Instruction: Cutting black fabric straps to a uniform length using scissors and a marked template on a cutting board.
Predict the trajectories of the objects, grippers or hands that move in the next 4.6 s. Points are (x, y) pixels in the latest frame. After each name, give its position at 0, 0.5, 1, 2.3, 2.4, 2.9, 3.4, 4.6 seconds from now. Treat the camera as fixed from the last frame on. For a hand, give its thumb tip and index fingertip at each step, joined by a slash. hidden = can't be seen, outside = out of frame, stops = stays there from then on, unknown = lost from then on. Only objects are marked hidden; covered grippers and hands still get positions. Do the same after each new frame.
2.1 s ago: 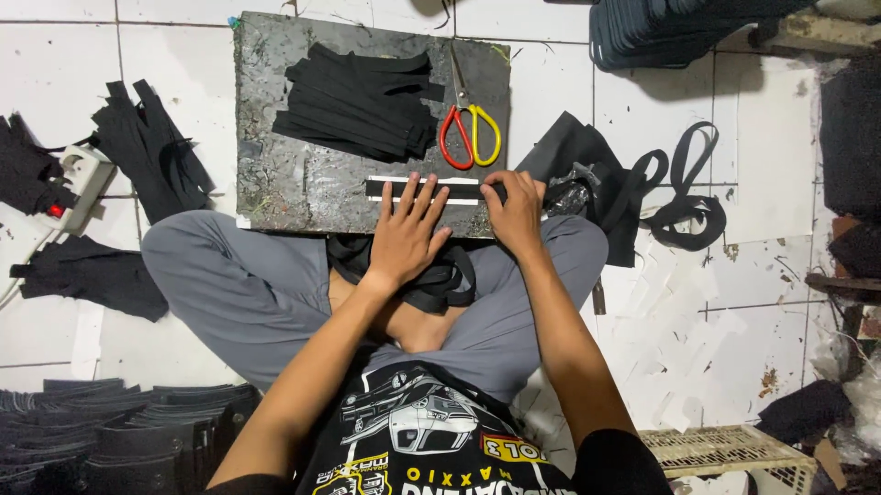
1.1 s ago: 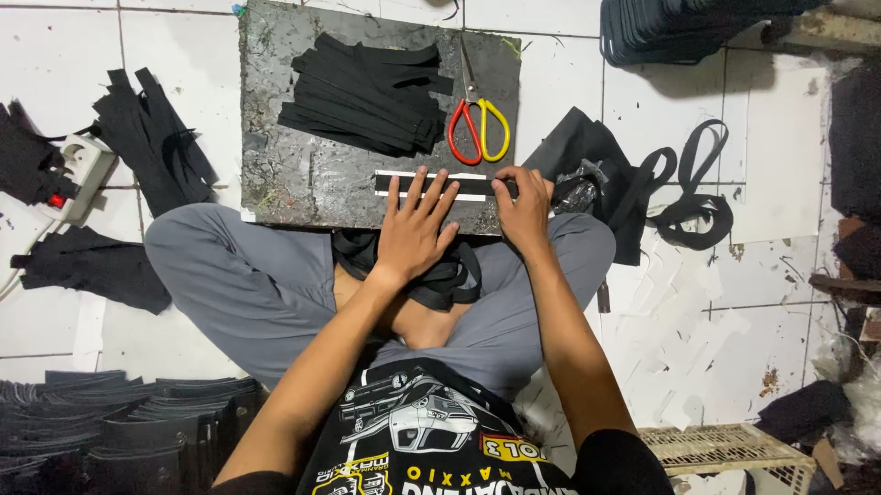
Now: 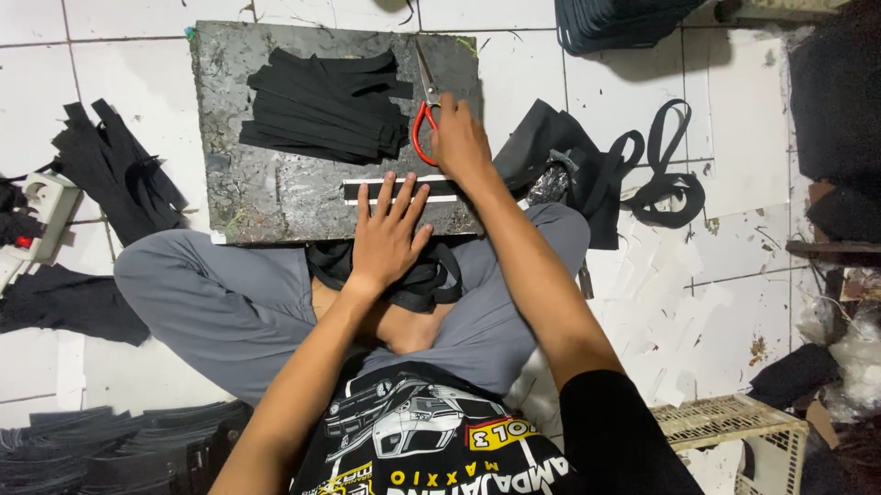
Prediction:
red and yellow scissors: (431, 104) (491, 231) (467, 250) (389, 236) (388, 235) (388, 234) (391, 232) (474, 243)
long black fabric strap: (443, 188) (470, 185) (472, 183) (457, 182) (455, 182) (456, 184) (457, 183) (476, 185)
left hand: (431, 222)/(430, 185) (428, 222)/(427, 183) (428, 222)/(425, 183) (363, 186)/(366, 190) (362, 188)/(366, 192) (363, 190)/(367, 193) (364, 188)/(367, 193) (438, 229)/(436, 191)
right hand: (434, 133)/(443, 104) (471, 235)/(476, 220) (451, 248)/(453, 254) (376, 238)/(379, 242) (375, 236)/(378, 242) (376, 233)/(378, 245) (382, 228)/(382, 243) (463, 241)/(463, 257)

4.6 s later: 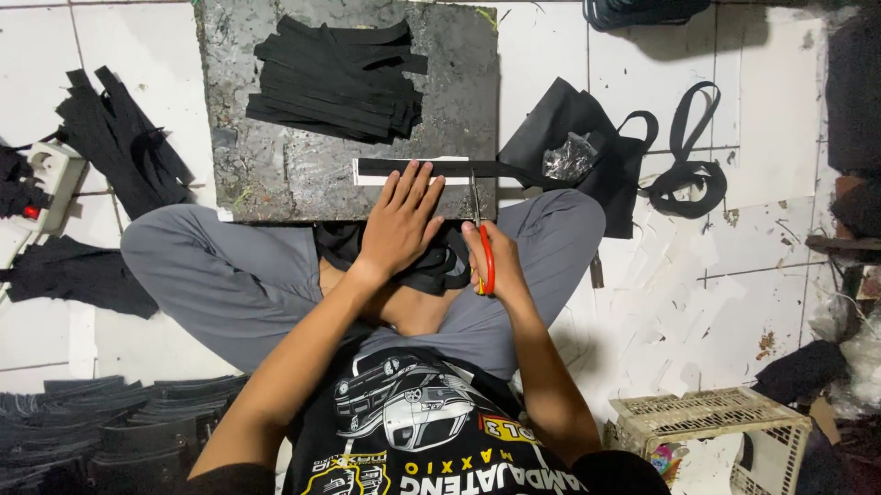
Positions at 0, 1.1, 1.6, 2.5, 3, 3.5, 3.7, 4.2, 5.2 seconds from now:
red and yellow scissors: (480, 230) (482, 227) (481, 226) (407, 215) (407, 217) (487, 234) (493, 233) (484, 236) (483, 231)
long black fabric strap: (485, 169) (489, 167) (487, 166) (473, 158) (471, 152) (476, 152) (481, 153) (486, 168) (487, 169)
short black strap piece: hidden hidden hidden hidden (305, 174) (353, 105) hidden hidden hidden
left hand: (443, 214)/(443, 174) (444, 217)/(447, 177) (443, 217)/(445, 176) (382, 168)/(380, 176) (380, 164)/(378, 170) (405, 105)/(401, 93) (451, 173)/(457, 139) (449, 210)/(449, 169) (437, 220)/(439, 182)
right hand: (469, 228)/(468, 243) (469, 226)/(467, 240) (468, 223)/(469, 242) (394, 214)/(394, 225) (396, 215)/(399, 233) (480, 223)/(471, 240) (482, 214)/(473, 229) (473, 233)/(469, 243) (470, 228)/(470, 243)

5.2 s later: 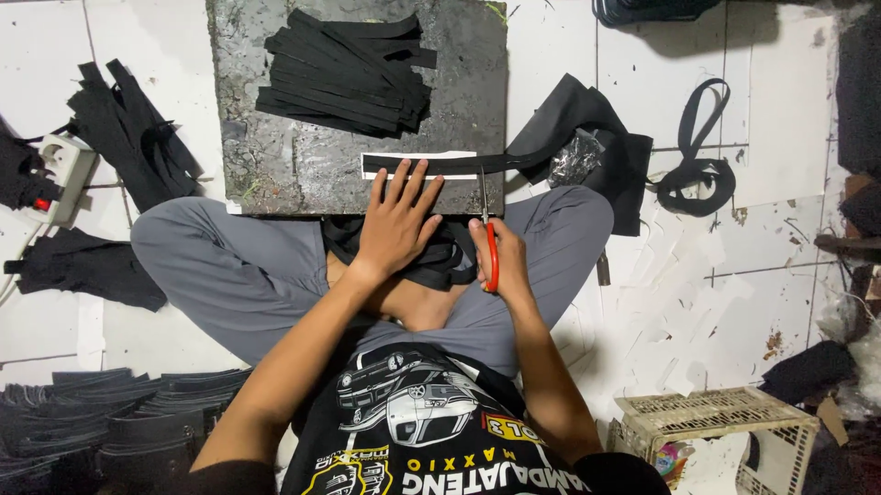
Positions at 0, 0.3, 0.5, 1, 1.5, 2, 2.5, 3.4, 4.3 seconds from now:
red and yellow scissors: (487, 227) (487, 227) (486, 227) (488, 227) (485, 226) (429, 228) (421, 210) (494, 221) (499, 228)
left hand: (441, 215)/(443, 177) (448, 210)/(438, 167) (466, 208)/(461, 163) (465, 209)/(463, 164) (465, 210)/(461, 163) (405, 158)/(401, 166) (394, 163)/(395, 168) (440, 141)/(445, 111) (436, 212)/(437, 173)
right hand: (474, 223)/(474, 239) (475, 226)/(474, 240) (473, 227)/(474, 240) (474, 225)/(474, 239) (474, 222)/(473, 238) (418, 229)/(418, 233) (410, 210)/(410, 226) (485, 211)/(478, 225) (487, 221)/(482, 239)

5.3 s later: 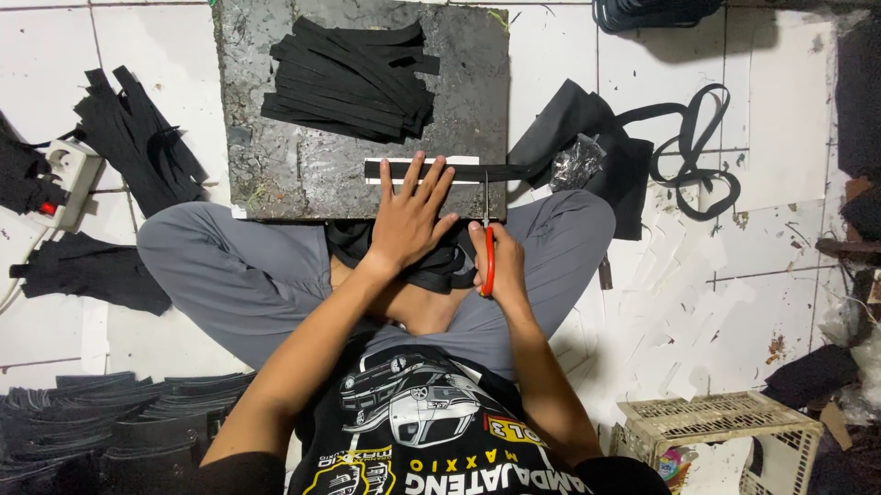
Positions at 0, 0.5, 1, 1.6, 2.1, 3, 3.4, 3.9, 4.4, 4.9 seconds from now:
red and yellow scissors: (487, 231) (495, 227) (491, 228) (487, 230) (427, 229) (423, 215) (453, 237) (485, 222) stops
long black fabric strap: (496, 172) (496, 171) (496, 170) (493, 170) (487, 154) (484, 158) (483, 159) (492, 159) (491, 167) (493, 168)
short black strap piece: hidden hidden hidden hidden hidden (329, 172) (286, 113) hidden hidden hidden
right hand: (475, 227)/(474, 245) (480, 225)/(479, 242) (475, 223)/(476, 243) (474, 226)/(473, 241) (414, 231)/(415, 236) (414, 212)/(416, 229) (441, 234)/(448, 254) (474, 217)/(470, 233) (468, 220)/(467, 237) (472, 222)/(473, 241)

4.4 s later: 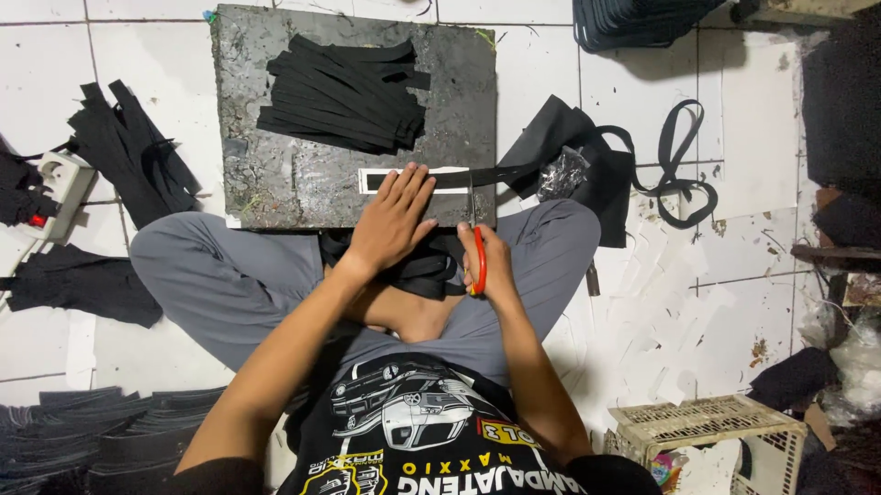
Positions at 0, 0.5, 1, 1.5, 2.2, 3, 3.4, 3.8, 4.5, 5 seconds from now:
red and yellow scissors: (475, 232) (481, 234) (478, 235) (479, 234) (479, 233) (420, 227) (419, 218) (418, 215) (481, 232) (474, 237)
long black fabric strap: (485, 176) (486, 177) (485, 180) (485, 178) (485, 177) (484, 164) (479, 164) (478, 164) (483, 157) (484, 171)
short black strap piece: hidden hidden hidden hidden hidden hidden hidden (322, 195) (311, 123) hidden
left hand: (437, 221)/(435, 177) (432, 217)/(431, 178) (452, 215)/(453, 177) (451, 215)/(452, 178) (450, 214)/(451, 176) (393, 172)/(394, 180) (390, 172)/(391, 182) (391, 173)/(392, 180) (400, 100)/(392, 98) (451, 207)/(458, 171)
right hand: (463, 227)/(463, 244) (468, 229)/(469, 247) (465, 234)/(467, 247) (465, 232)/(468, 245) (466, 231)/(467, 245) (407, 228)/(407, 233) (406, 218)/(406, 230) (410, 214)/(408, 229) (474, 222)/(467, 242) (464, 236)/(464, 248)

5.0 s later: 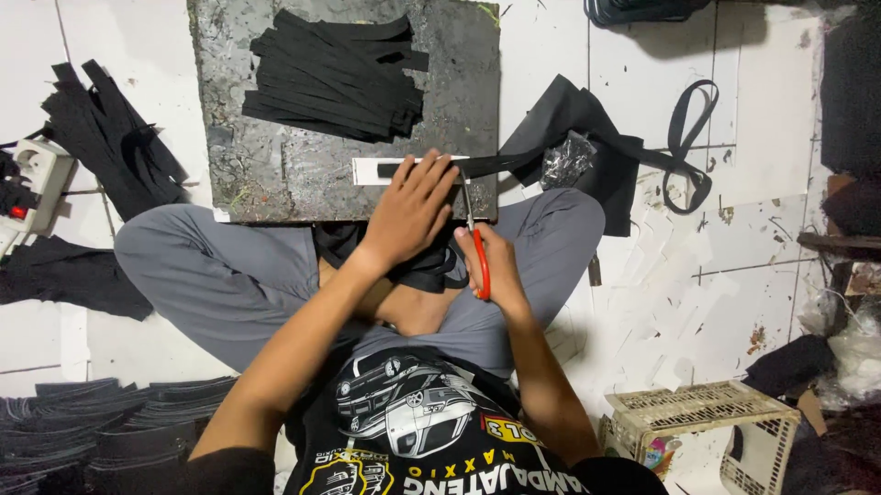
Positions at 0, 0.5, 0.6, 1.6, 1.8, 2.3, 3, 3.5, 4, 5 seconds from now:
red and yellow scissors: (474, 234) (489, 227) (492, 230) (485, 231) (485, 231) (479, 230) (444, 231) (419, 219) (420, 221) (489, 227)
long black fabric strap: (485, 165) (488, 164) (490, 168) (487, 170) (487, 170) (495, 166) (505, 161) (493, 163) (497, 163) (514, 166)
left hand: (450, 203)/(458, 167) (436, 212)/(435, 176) (432, 213)/(432, 179) (453, 217)/(447, 168) (452, 218)/(446, 168) unknown
right hand: (463, 233)/(463, 244) (476, 223)/(472, 236) (478, 226)/(475, 241) (471, 228)/(470, 244) (472, 227)/(470, 246) (465, 227)/(465, 246) (433, 232)/(431, 237) (406, 219)/(406, 231) (411, 220)/(410, 235) (477, 223)/(475, 239)

